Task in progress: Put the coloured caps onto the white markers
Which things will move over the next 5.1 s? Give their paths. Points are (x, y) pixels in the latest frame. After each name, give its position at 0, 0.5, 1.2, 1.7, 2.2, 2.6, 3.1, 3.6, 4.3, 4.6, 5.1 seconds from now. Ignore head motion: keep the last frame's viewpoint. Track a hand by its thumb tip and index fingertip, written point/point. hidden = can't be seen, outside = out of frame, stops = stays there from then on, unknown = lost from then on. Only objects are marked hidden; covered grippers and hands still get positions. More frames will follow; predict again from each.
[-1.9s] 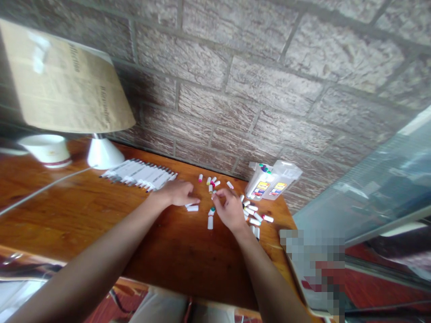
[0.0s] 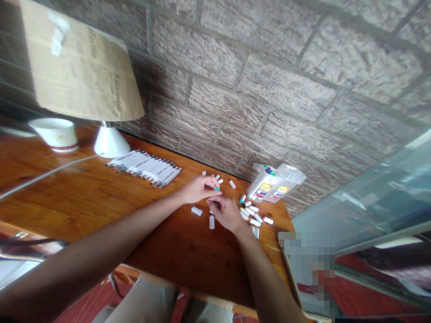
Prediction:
white cap with turquoise end: (217, 188) (211, 196) (210, 195) (209, 195) hidden hidden hidden hidden hidden hidden hidden
left hand: (222, 192)/(217, 189) (215, 202)/(212, 200) (213, 202)/(214, 202) (213, 203)/(213, 202) (212, 205)/(208, 204) (210, 204)/(207, 203) (209, 204)/(208, 204) stops
right hand: (209, 202)/(206, 205) (212, 205)/(211, 203) (211, 206)/(210, 204) (211, 207)/(209, 205) (205, 212)/(207, 206) (206, 211)/(208, 207) (207, 211)/(208, 208) (206, 211)/(208, 207) stops

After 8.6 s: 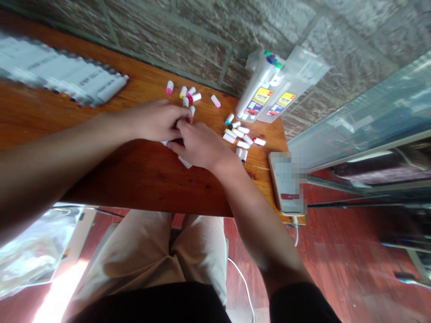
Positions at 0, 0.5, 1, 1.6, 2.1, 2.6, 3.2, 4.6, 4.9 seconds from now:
left hand: (184, 130)/(187, 128) (186, 129)/(187, 128) (186, 131)/(187, 128) (186, 130)/(188, 128) (185, 132)/(188, 129) (184, 134)/(189, 128) (188, 135)/(191, 130) (177, 134)/(181, 130) (179, 136)/(184, 139)
right hand: (170, 142)/(176, 132) (172, 142)/(176, 133) (172, 142)/(176, 135) (172, 141)/(176, 135) (170, 142)/(173, 135) (170, 142)/(174, 134) (170, 141)/(173, 135) (166, 144)/(173, 141) (169, 148)/(178, 147)

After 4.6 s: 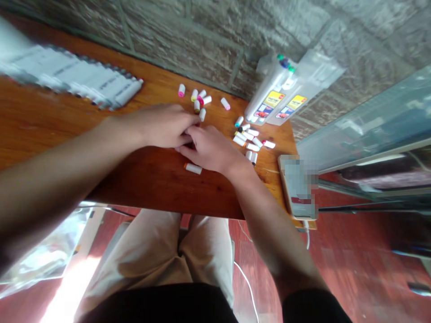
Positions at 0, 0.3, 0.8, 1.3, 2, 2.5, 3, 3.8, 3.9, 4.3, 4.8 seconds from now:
white cap with dark green end: hidden (198, 155) (198, 155) (198, 155) (198, 155) (198, 155) (198, 155) (198, 155) (198, 155) (201, 159) (195, 116)
left hand: (189, 136)/(193, 131) (191, 138)/(195, 141) (193, 129)/(192, 133) (196, 128)/(197, 129) (194, 121)/(195, 124) (201, 116)/(197, 121) (203, 114)/(200, 120) (204, 117)/(198, 122) (204, 116)/(195, 123) (202, 111)/(191, 121) (195, 92)/(185, 108)
right hand: (179, 146)/(185, 142) (182, 149)/(191, 148) (183, 135)/(185, 123) (182, 131)/(188, 125) (180, 128)/(191, 131) (199, 148)/(204, 152) (179, 239)/(187, 234) (178, 253)/(200, 262) (205, 202)/(210, 196) (212, 164)/(208, 164) (195, 126)/(197, 122)

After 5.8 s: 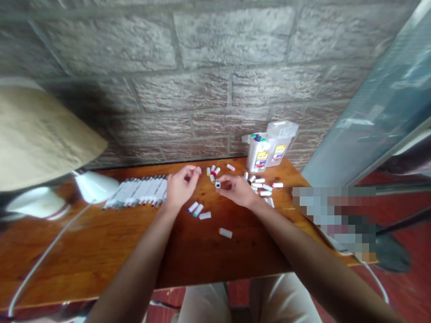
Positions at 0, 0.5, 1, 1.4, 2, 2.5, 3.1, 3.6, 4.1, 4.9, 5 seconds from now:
white marker: (165, 191) (165, 191) (165, 191) (165, 191) (165, 191) (165, 191) (165, 191) (173, 189) (184, 178) (197, 181) (198, 183)
left hand: (197, 171)/(196, 175) (203, 177)/(201, 183) (213, 182)/(202, 193) (209, 179)/(198, 191) (211, 186)/(203, 195) (212, 186)/(204, 195) (203, 184)/(199, 189) (201, 185)/(198, 189) (198, 183)/(200, 180) (200, 185)/(197, 182) (202, 185)/(197, 184)
right hand: (217, 190)/(216, 186) (215, 194)/(214, 191) (220, 192)/(218, 192) (219, 180)/(229, 191) (213, 198)/(223, 203) (214, 199)/(222, 204) (214, 199)/(223, 204) (214, 199)/(221, 204) stops

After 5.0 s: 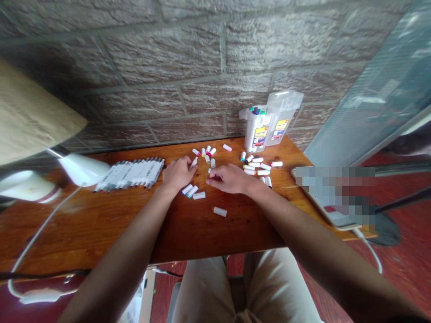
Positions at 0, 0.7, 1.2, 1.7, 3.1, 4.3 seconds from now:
white marker: (193, 164) (199, 166) (202, 168) (203, 168) (204, 167) (208, 170)
left hand: (196, 166)/(192, 165) (201, 168)/(198, 169) (205, 170)/(201, 170) (206, 171)/(201, 170) (206, 171)/(201, 169) (207, 175)/(206, 170)

